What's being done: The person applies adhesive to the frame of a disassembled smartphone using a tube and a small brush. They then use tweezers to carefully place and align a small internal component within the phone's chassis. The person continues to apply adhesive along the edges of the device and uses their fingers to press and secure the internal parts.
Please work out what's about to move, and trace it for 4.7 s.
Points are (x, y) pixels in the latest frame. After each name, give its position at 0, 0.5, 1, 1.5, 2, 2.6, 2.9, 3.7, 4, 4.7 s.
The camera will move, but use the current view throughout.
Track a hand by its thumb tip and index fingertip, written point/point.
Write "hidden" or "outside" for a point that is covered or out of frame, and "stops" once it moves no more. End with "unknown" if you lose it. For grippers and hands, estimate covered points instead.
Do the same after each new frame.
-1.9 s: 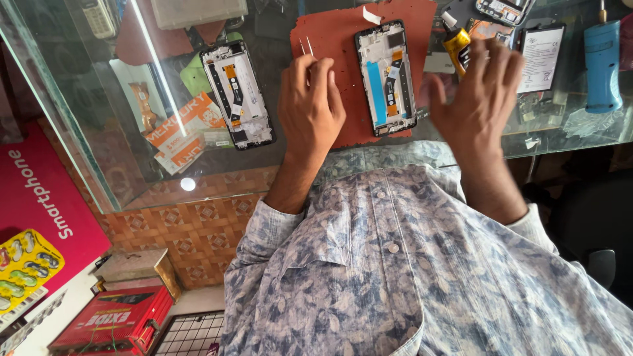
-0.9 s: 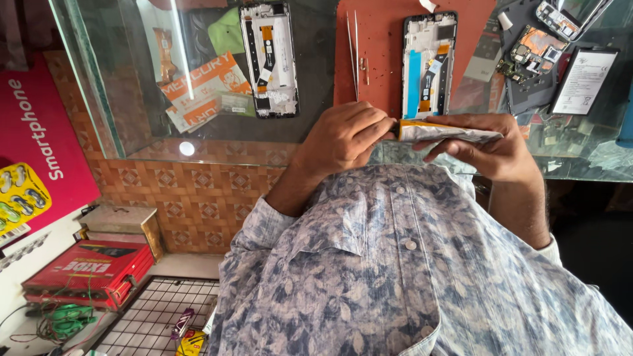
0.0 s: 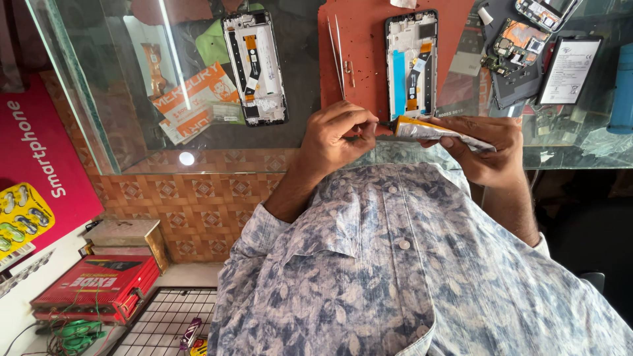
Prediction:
yellow T-7000 glue tube: (438, 133) (428, 138) (418, 144) (434, 145) (454, 139) (462, 97) (448, 87) (471, 71) (467, 75) (505, 74)
phone frame with blue strip: (411, 66) (411, 66) (411, 66) (411, 66) (411, 66) (411, 66) (409, 67) (412, 68) (411, 68) (443, 49)
left hand: (373, 123)/(373, 117) (372, 120)/(372, 114) (369, 118)/(371, 114) (370, 139)/(368, 135) (338, 119)/(339, 134) (377, 85)/(357, 48) (400, 83)/(374, 51) (393, 56)/(391, 30) (389, 60)/(369, 37) (409, 89)/(405, 77)
right hand: (440, 136)/(434, 119) (430, 142)/(426, 121) (430, 150)/(420, 131) (438, 146)/(431, 132) (460, 141)/(444, 136) (476, 102)/(469, 78) (464, 91)/(461, 70) (482, 82)/(484, 56) (477, 84)/(480, 63) (516, 84)/(524, 58)

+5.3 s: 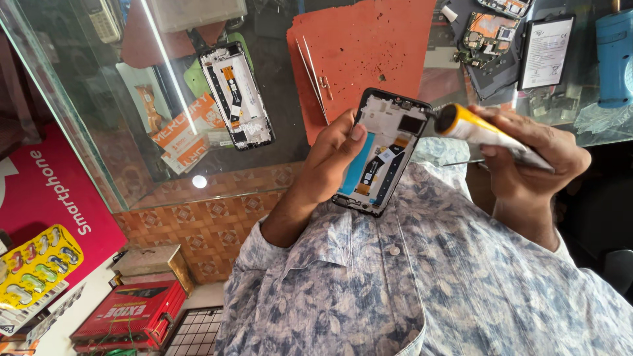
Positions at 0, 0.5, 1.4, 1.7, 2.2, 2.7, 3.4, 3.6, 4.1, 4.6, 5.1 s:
yellow T-7000 glue tube: (487, 134) (482, 137) (427, 158) (428, 158) (425, 160) (426, 160) (529, 129) (461, 165) (438, 167) (440, 161) (432, 167)
phone frame with blue strip: (381, 151) (383, 153) (387, 146) (388, 147) (388, 146) (389, 145) (376, 146) (365, 115) stops
left hand: (359, 129)/(377, 129) (370, 139)/(386, 130) (375, 145)/(371, 103) (378, 146)/(373, 104) (378, 146)/(374, 104) (380, 146)/(375, 104) (372, 181)/(377, 98) (381, 156)/(355, 92) (387, 159)/(361, 94) (389, 162)/(363, 98) (385, 157)/(357, 95)
right hand: (488, 137)/(502, 109) (479, 153)/(488, 120) (444, 159)/(439, 148) (445, 158)/(443, 147) (451, 163)/(440, 150) (451, 162)/(443, 152) (528, 143)/(550, 122) (479, 158)/(476, 147) (471, 170)/(456, 152) (473, 167)/(457, 148) (449, 181)/(445, 156)

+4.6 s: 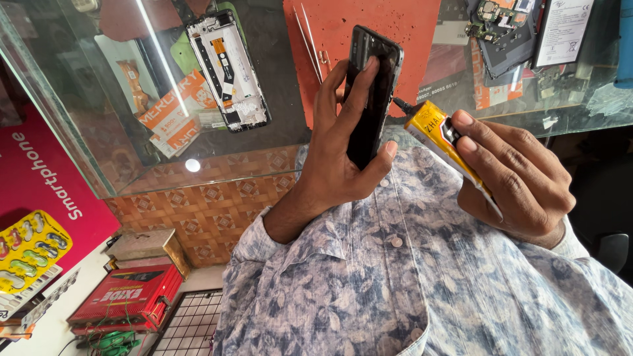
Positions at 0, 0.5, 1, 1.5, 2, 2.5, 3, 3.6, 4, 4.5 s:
yellow T-7000 glue tube: (447, 144) (438, 150) (447, 143) (439, 152) (436, 154) (431, 156) (429, 158) (439, 156) (441, 153) (450, 148)
left hand: (392, 145)/(365, 75) (387, 140)/(360, 71) (390, 141)/(363, 73) (388, 139)/(360, 68) (383, 138)/(352, 67) (382, 138)/(351, 67) (380, 138)/(347, 67) (384, 141)/(354, 67) (386, 142)/(358, 69) (390, 148)/(367, 73)
right hand: (481, 151)/(467, 130) (454, 165)/(454, 138) (482, 148)/(462, 127) (448, 165)/(451, 137) (446, 169)/(450, 143) (437, 182)/(443, 148) (445, 171)/(440, 150) (443, 179)/(451, 146) (445, 174)/(454, 142) (474, 148)/(465, 131)

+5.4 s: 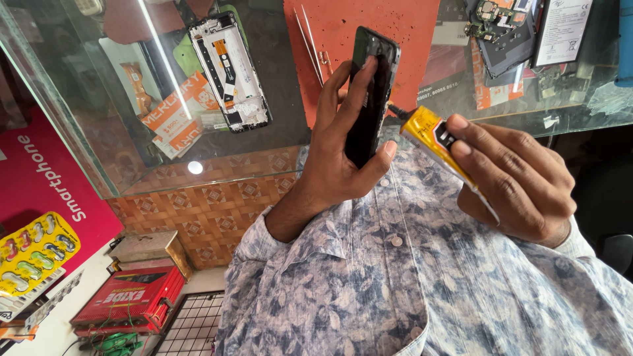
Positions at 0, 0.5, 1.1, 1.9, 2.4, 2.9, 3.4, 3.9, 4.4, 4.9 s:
yellow T-7000 glue tube: (442, 148) (429, 156) (451, 36) (452, 57) stops
phone frame with blue strip: (372, 98) (362, 94) (267, 95) (278, 106) (346, 122) (370, 100) (381, 113) (377, 114) (385, 130) (398, 143)
small orange flex cable: (325, 60) (325, 60) (325, 60) (372, 57) (407, 55) (386, 111) (396, 134) (417, 110) (412, 122) (410, 138)
left hand: (389, 144)/(365, 71) (379, 138)/(349, 67) (236, 119)/(262, 54) (230, 123)/(256, 76) (331, 137)/(328, 70) (381, 116)/(383, 114) (389, 141)/(390, 137) (335, 133)/(330, 57) (373, 149)/(353, 61) (400, 167)/(389, 77)
right hand: (459, 160)/(460, 133) (450, 167)/(442, 149) (440, 80)/(432, 47) (343, 70)/(349, 64) (422, 73)/(430, 73) (389, 120)/(397, 129) (411, 140)/(409, 125) (422, 115)/(425, 116) (421, 126)/(421, 124) (417, 146)/(417, 146)

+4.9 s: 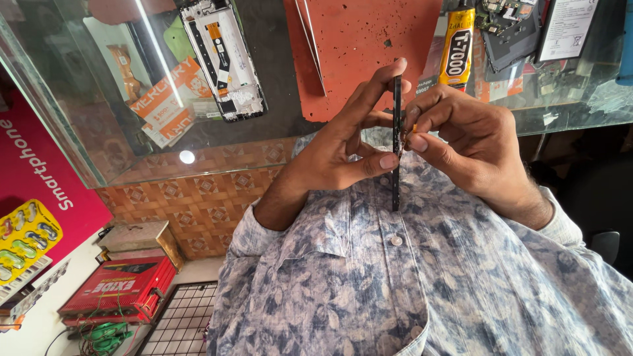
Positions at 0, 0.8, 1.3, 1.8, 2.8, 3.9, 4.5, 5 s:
phone frame with blue strip: (397, 136) (402, 137) (402, 138) (401, 139) (398, 140) (409, 146) stops
small orange flex cable: (411, 132) (410, 131) (408, 135) (409, 135) (389, 140) (391, 137) hidden hidden
left hand: (398, 161)/(390, 68) (407, 162)/(397, 70) (411, 163)/(395, 73) (414, 167)/(392, 75) (387, 165)/(390, 81) (385, 164)/(410, 84) (397, 167)/(417, 91) (392, 145)/(413, 86)
right hand: (416, 141)/(416, 140) (417, 138)/(417, 137) (414, 142)/(418, 142) (412, 142)/(416, 140) (418, 146)/(411, 136) (398, 132)/(413, 114) (413, 142)/(444, 65) (416, 139)/(441, 70)

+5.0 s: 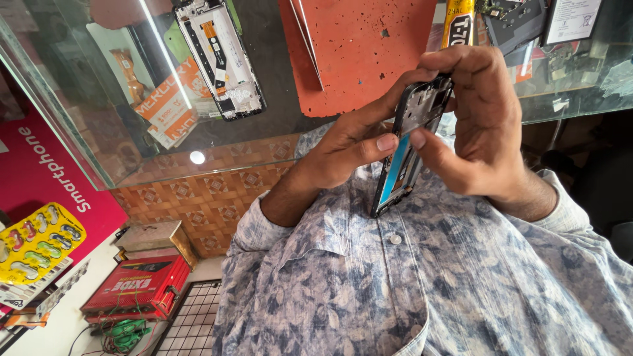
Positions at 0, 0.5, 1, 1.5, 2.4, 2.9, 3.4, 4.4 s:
phone frame with blue strip: (410, 142) (408, 144) (408, 144) (409, 145) (410, 164) (416, 171) (415, 174) (417, 187)
left hand: (392, 138)/(413, 77) (385, 136)/(403, 82) (385, 134)/(408, 88) (395, 137)/(420, 91) (387, 171)/(408, 149) (403, 186)/(416, 173) (408, 189)/(418, 174) (407, 197)/(401, 194)
right hand: (417, 132)/(440, 59) (405, 124)/(431, 56) (408, 127)/(434, 56) (418, 120)/(441, 54) (441, 162)/(437, 139) (432, 176)/(429, 177) (438, 183)/(425, 177) (433, 187)/(438, 184)

